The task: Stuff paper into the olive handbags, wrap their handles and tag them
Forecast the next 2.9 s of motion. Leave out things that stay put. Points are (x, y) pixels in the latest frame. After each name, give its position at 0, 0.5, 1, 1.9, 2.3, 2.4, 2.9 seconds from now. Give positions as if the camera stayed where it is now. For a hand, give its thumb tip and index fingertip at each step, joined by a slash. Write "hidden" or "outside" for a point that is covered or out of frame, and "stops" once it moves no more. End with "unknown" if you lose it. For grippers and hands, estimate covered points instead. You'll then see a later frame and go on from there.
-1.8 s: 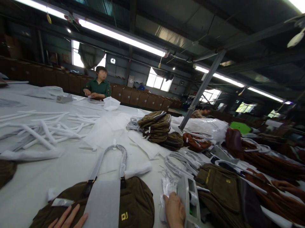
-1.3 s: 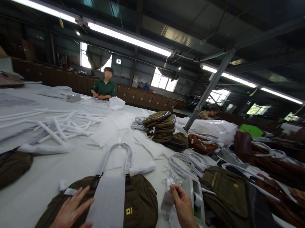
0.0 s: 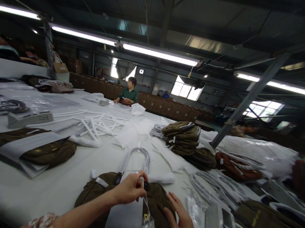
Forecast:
olive handbag with white paper band: (123, 206) (123, 206) (120, 189) (114, 178) stops
plastic-wrapped hang tag with string: (149, 222) hidden hidden hidden hidden hidden (119, 176)
left hand: (145, 193)/(148, 183) (132, 177)/(130, 172) (128, 161)/(125, 165) (115, 162)/(120, 157) (119, 159)/(122, 154) (120, 161)/(121, 160) (119, 155)/(116, 159)
right hand: (162, 207)/(162, 195) (135, 189)/(132, 191) (127, 168)/(126, 176) (122, 164)/(121, 165) (120, 161)/(119, 166) (120, 160)/(119, 167) (123, 165)/(119, 166)

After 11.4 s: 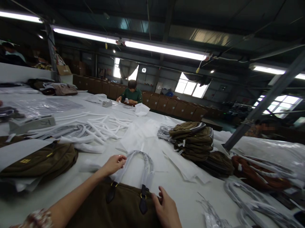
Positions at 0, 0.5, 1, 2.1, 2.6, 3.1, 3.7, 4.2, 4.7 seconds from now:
olive handbag with wrapped handles: (124, 208) (128, 201) (134, 198) (125, 221) (130, 202) (128, 200) (132, 194) (133, 195) (133, 190)
white wrapping paper strip: hidden (138, 169) (146, 160) (142, 160) stops
left hand: (125, 160)/(125, 160) (138, 163)/(135, 159) (147, 159)/(146, 151) unknown
right hand: (155, 192)/(157, 186) (146, 177)/(153, 168) (154, 167)/(162, 159) (164, 211)/(168, 199) outside/(150, 216) outside/(147, 222) (155, 211)/(153, 206) (156, 216)/(152, 219) (158, 210)/(151, 207)

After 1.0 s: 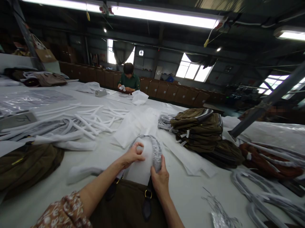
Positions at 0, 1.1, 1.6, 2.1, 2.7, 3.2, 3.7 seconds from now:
olive handbag with wrapped handles: (129, 206) outside (123, 213) (118, 214) (126, 203) (127, 202) (127, 196)
white wrapping paper strip: (141, 163) (131, 170) stops
right hand: (153, 166)/(162, 155) (165, 227)/(170, 207) outside outside (153, 225)/(151, 222) outside (158, 222)/(149, 218)

